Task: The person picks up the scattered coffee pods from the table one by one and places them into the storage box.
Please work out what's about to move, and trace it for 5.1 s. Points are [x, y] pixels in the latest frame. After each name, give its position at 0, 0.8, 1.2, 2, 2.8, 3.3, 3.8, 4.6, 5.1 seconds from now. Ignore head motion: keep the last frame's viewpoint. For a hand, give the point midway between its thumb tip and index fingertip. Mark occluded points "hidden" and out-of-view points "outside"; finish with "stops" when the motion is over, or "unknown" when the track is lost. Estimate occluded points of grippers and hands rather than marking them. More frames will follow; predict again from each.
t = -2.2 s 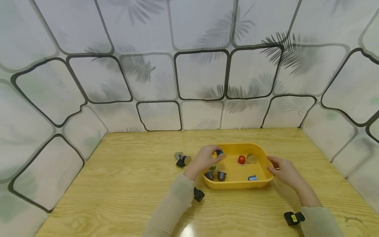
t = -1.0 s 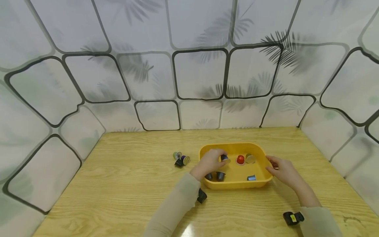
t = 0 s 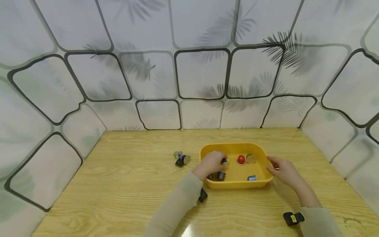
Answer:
left hand: [227, 162] [226, 165] [226, 166] [225, 166] [225, 165] [227, 162] [226, 155] [212, 151] [204, 147]

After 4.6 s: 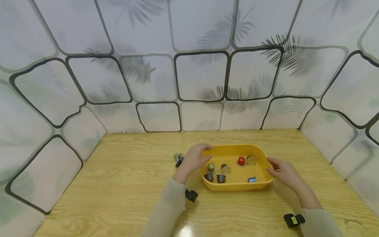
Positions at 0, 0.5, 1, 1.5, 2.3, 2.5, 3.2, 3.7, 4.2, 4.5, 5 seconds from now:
left hand: [212, 152] [204, 149] [198, 148] [195, 151] [192, 153] [192, 154] [191, 157] [189, 158] [188, 159] stops

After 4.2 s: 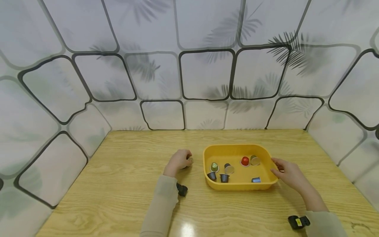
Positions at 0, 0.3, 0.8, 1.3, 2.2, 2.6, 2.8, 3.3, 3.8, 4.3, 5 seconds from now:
dark purple coffee pod with gold lid: [190, 160] [190, 160] [190, 160] [190, 157] [192, 147] [194, 147] [197, 146] [205, 149] [214, 152] [222, 154] [233, 160]
left hand: [192, 158] [190, 159] [189, 158] [191, 154] [195, 145] [197, 145] [200, 145] [207, 147] [217, 150] [225, 153] [236, 160]

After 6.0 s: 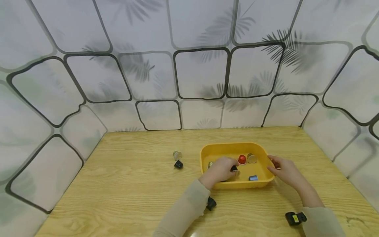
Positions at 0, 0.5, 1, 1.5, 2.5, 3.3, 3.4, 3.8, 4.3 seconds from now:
left hand: [238, 170] [236, 173] [234, 176] stops

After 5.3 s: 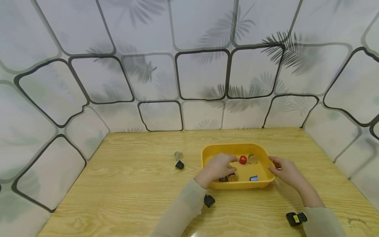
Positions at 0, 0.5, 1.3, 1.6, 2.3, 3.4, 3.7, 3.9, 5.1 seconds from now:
left hand: [237, 165] [224, 160] [190, 154] [186, 155] [184, 157] [183, 164] [181, 165] [182, 166] [184, 167]

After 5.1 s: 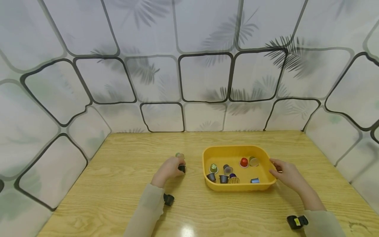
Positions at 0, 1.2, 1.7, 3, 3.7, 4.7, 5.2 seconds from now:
black coffee pod: [182, 169] [186, 158] [192, 158] [209, 157] [218, 159] [229, 160] [237, 162]
left hand: [185, 168] [189, 159] [195, 158] [212, 158] [221, 159] [232, 160] [241, 163]

